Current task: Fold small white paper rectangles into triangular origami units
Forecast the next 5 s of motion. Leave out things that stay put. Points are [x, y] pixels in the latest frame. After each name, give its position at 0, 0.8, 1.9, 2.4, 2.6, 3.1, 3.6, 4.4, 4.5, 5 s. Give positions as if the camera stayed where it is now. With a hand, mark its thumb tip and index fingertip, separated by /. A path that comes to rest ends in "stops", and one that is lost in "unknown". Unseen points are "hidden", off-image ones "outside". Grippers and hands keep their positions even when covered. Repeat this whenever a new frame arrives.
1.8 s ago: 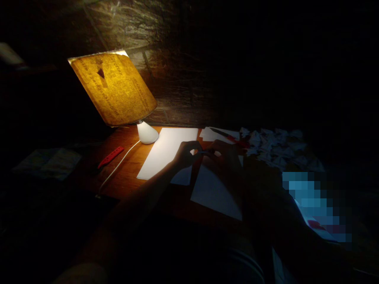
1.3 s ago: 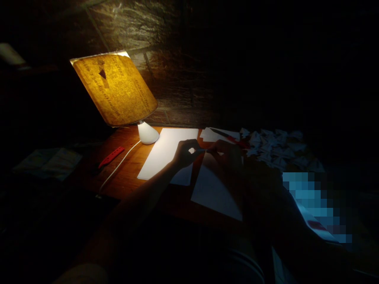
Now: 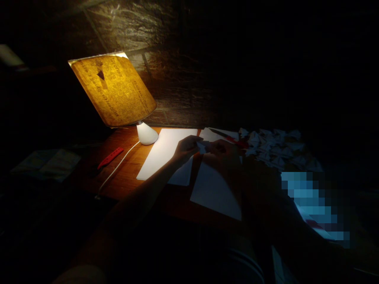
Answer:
small folded white paper: [202, 147] [204, 148] [205, 148] [206, 148] [206, 149] [204, 154] [202, 157] [203, 155] [207, 153] [207, 153]
left hand: [204, 148]/[202, 141] [202, 146]/[199, 143] [205, 147]/[200, 148] [207, 147]/[201, 151] [208, 150]/[199, 156] [208, 150]/[198, 155] [206, 149]/[198, 154] [205, 156]/[207, 154] [205, 158]/[208, 158] [203, 157]/[207, 157]
right hand: [207, 147]/[209, 150] [208, 146]/[209, 153] [212, 147]/[207, 144] [208, 148]/[208, 151] [207, 148]/[209, 153] [205, 151]/[209, 157] [200, 155]/[209, 160] [207, 152]/[213, 158] stops

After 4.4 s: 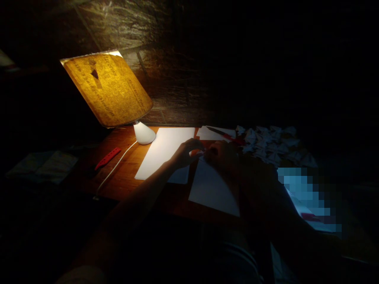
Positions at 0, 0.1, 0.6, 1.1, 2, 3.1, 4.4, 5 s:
right hand: [205, 150]/[210, 156] [205, 151]/[211, 153] [206, 151]/[210, 153] [204, 153]/[208, 153] [203, 153]/[205, 151] [204, 153]/[207, 153] [212, 157]/[208, 159] [216, 156]/[208, 159]

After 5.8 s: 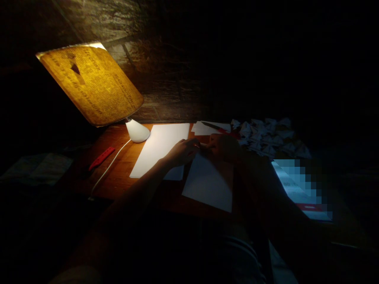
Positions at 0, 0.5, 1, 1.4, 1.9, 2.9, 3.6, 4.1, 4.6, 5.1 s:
small folded white paper: [203, 145] [200, 146] [203, 145] [202, 145] [202, 145] [203, 146] [202, 145] [201, 147] [196, 148] [195, 148]
left hand: [195, 153]/[199, 153] [194, 154]/[200, 154] [194, 154]/[202, 155] [192, 154]/[202, 155] [192, 155]/[201, 155] [193, 155]/[201, 156] [195, 155]/[202, 155] [196, 154]/[200, 154] [194, 152]/[198, 144] [193, 147]/[194, 145]

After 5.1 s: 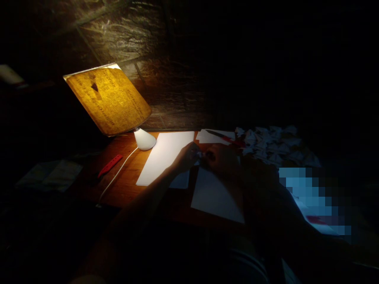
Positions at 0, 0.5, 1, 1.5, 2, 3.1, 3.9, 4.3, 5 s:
small folded white paper: [200, 156] [199, 155] [202, 157] [204, 155] [209, 156] stops
large white paper sheet: [217, 186] [217, 186] [217, 186] [217, 186] [217, 186] [217, 186] [228, 182] stops
left hand: [198, 155]/[199, 153] [201, 150]/[194, 146] [204, 152]/[198, 150] [203, 155]/[201, 153] [204, 163]/[212, 164] [202, 163]/[212, 163] [206, 167]/[215, 166] stops
right hand: [203, 156]/[208, 159] [203, 152]/[204, 155] [206, 151]/[208, 154] [212, 152]/[214, 156] [215, 153]/[216, 155] [216, 161]/[212, 160] [214, 152]/[213, 155] stops

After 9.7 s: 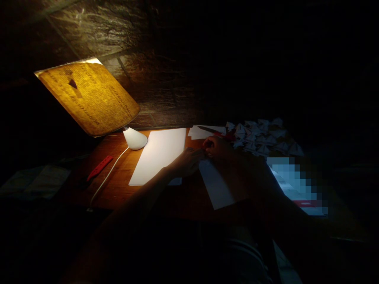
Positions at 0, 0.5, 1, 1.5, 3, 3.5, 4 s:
small folded white paper: [204, 155] [204, 155] [203, 155] [196, 148] [192, 148] stops
left hand: [197, 162]/[209, 159] [197, 162]/[208, 160] [195, 158]/[205, 160] [196, 152]/[195, 147] [195, 149]/[192, 149] [197, 150]/[192, 152] [197, 152]/[191, 153]
right hand: [208, 150]/[203, 147] [208, 151]/[203, 148] [204, 153]/[205, 151] [200, 147]/[201, 148] [188, 156]/[195, 157] stops

